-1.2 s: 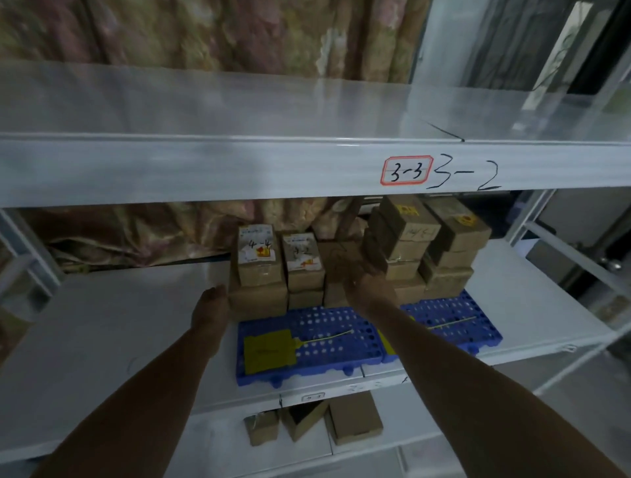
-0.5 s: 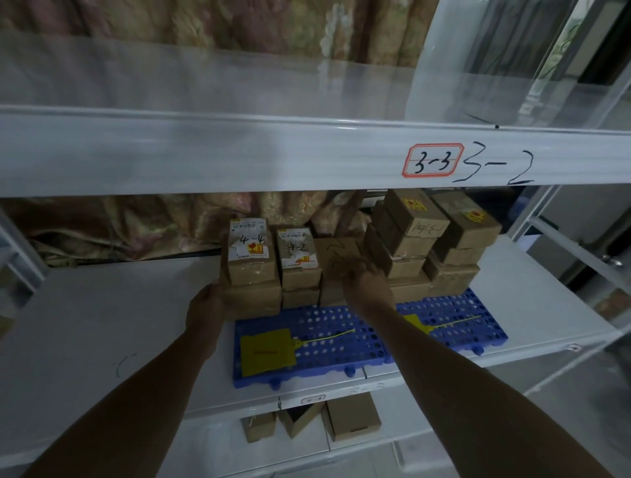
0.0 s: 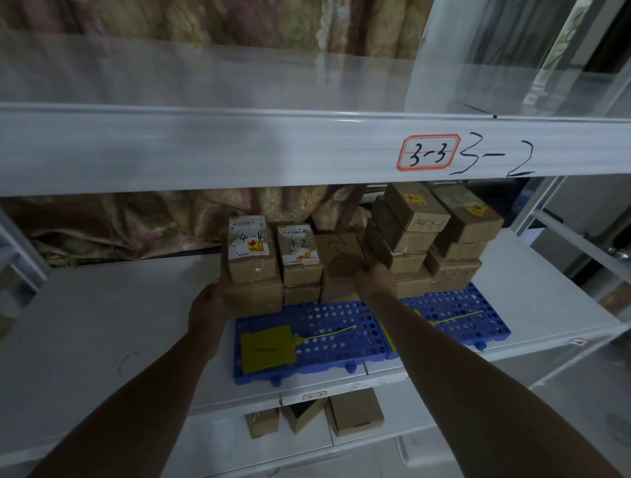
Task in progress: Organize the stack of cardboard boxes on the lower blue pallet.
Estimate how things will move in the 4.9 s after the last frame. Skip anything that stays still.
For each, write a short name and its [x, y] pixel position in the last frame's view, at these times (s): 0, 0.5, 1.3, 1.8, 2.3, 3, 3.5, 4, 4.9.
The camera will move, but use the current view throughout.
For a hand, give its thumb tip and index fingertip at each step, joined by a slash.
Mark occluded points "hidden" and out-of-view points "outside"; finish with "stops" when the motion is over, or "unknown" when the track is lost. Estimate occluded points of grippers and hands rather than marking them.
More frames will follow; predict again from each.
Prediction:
left hand: [219, 279]/[221, 281] [192, 276]/[191, 278] [383, 219]/[376, 235] unknown
right hand: [361, 272]/[363, 270] [363, 273]/[363, 262] [587, 247]/[561, 257] [571, 243]/[543, 260] [506, 258]/[485, 267] [471, 262]/[463, 260] [475, 267]/[467, 263] [470, 269]/[464, 263] [482, 264]/[471, 261]

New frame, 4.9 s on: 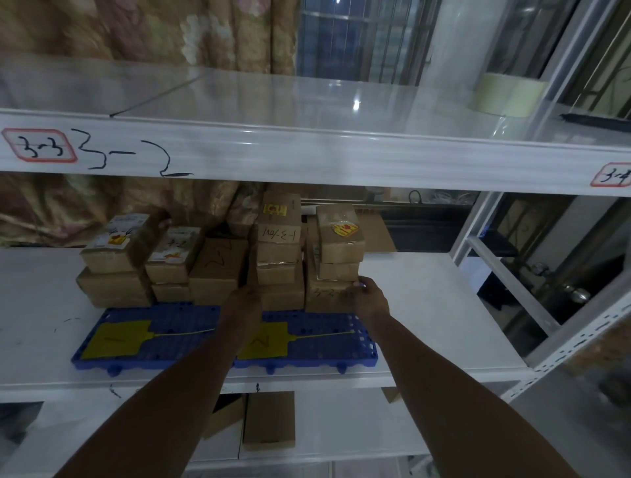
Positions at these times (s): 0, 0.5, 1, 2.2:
left hand: [253, 296]/[262, 298] [257, 287]/[259, 288] [255, 293]/[259, 299] [269, 298]/[268, 289]
right hand: [357, 283]/[355, 279] [356, 286]/[352, 277] [358, 286]/[354, 280] [362, 286]/[369, 294]

